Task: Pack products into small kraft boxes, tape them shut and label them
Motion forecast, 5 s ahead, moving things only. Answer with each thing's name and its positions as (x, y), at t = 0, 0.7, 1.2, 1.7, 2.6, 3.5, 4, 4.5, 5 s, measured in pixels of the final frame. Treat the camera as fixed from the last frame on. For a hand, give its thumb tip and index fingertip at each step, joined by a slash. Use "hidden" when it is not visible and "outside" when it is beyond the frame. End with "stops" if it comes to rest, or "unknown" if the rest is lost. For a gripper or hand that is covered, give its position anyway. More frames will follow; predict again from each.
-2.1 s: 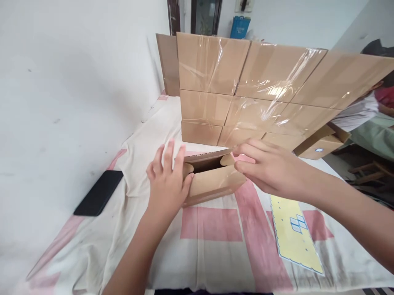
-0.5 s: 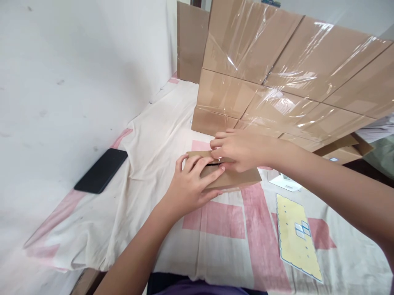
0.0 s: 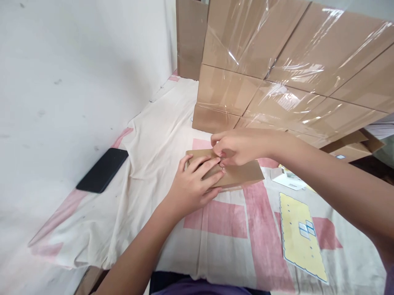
right hand: (223, 162)/(229, 160) (221, 159)/(228, 162) (218, 155)/(225, 155) (225, 160)/(236, 156) (225, 164)/(236, 159) (225, 163)/(236, 159) (225, 168)/(234, 165) (223, 160)/(236, 163) (215, 162)/(228, 154)

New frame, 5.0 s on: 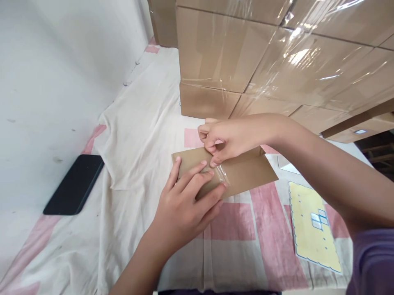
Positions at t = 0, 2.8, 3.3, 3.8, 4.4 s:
yellow sheet with scattered labels: hidden (322, 171) (384, 186) stops
small blue-edged label: hidden hidden (278, 177) (262, 185) (266, 184)
right hand: (212, 167)/(229, 154) (355, 157)/(349, 158) (285, 182)/(281, 183) (265, 189)/(262, 188) (268, 192)/(265, 190)

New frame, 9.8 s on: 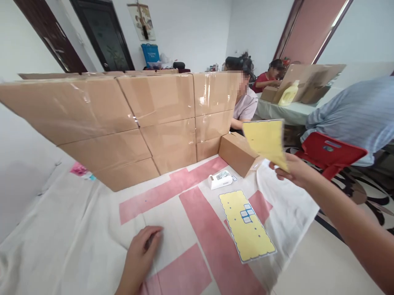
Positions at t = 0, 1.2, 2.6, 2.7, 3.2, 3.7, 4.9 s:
small kraft box: (239, 153) (239, 153) (239, 153) (239, 153) (239, 153) (239, 153) (236, 139)
yellow sheet with scattered labels: (266, 141) (217, 165) (217, 163) (216, 163) stops
left hand: (159, 234)/(162, 232) (157, 234)/(163, 234) (158, 234)/(164, 234) (158, 234)/(164, 234) (158, 233)/(164, 235) (158, 233)/(164, 234) (151, 237)/(158, 239)
right hand: (268, 162)/(269, 162) (200, 171)/(198, 165) (204, 170)/(205, 169) (204, 170)/(205, 169) (203, 164)/(203, 165) (207, 162)/(208, 162) (235, 132)/(241, 123)

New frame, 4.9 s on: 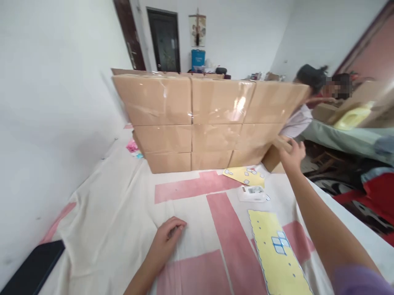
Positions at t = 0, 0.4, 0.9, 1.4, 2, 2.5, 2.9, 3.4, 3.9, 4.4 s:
small kraft box: hidden (120, 140) (145, 137) (137, 133) (129, 137) (123, 130) (118, 124) outside (188, 245) (227, 294)
pink wet wipes pack: (134, 147) (134, 147) (135, 143) (132, 143) (125, 151) (131, 148) (117, 143) (8, 212) outside outside
left hand: (181, 226)/(186, 231) (120, 169)/(118, 166) (137, 145)/(131, 143) (134, 144)/(132, 144) (128, 150)/(125, 150) (130, 148)/(123, 145) (108, 140)/(108, 136) outside outside unknown
right hand: (281, 148)/(290, 140) (136, 166)/(124, 152) (130, 136)/(140, 132) (126, 139)/(130, 141) (124, 145)/(128, 146) unknown

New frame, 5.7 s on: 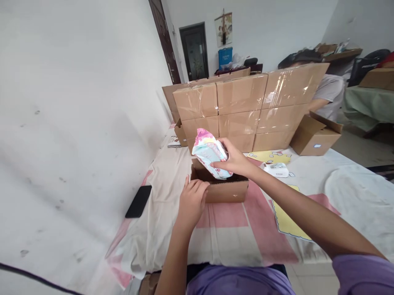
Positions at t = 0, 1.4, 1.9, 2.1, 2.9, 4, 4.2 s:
pink wet wipes pack: (211, 154) (204, 182) (218, 179) stops
left hand: (204, 191)/(211, 187) (206, 200)/(211, 189) (205, 190)/(207, 179) (203, 185)/(200, 171) (203, 177)/(205, 173) (287, 187)/(292, 172) (275, 175)/(259, 160)
right hand: (212, 166)/(214, 145) (217, 186)/(210, 186) (242, 160)/(236, 159) (252, 178)/(244, 171) (239, 183)/(237, 170) (270, 161)/(267, 165) (268, 163)/(267, 167)

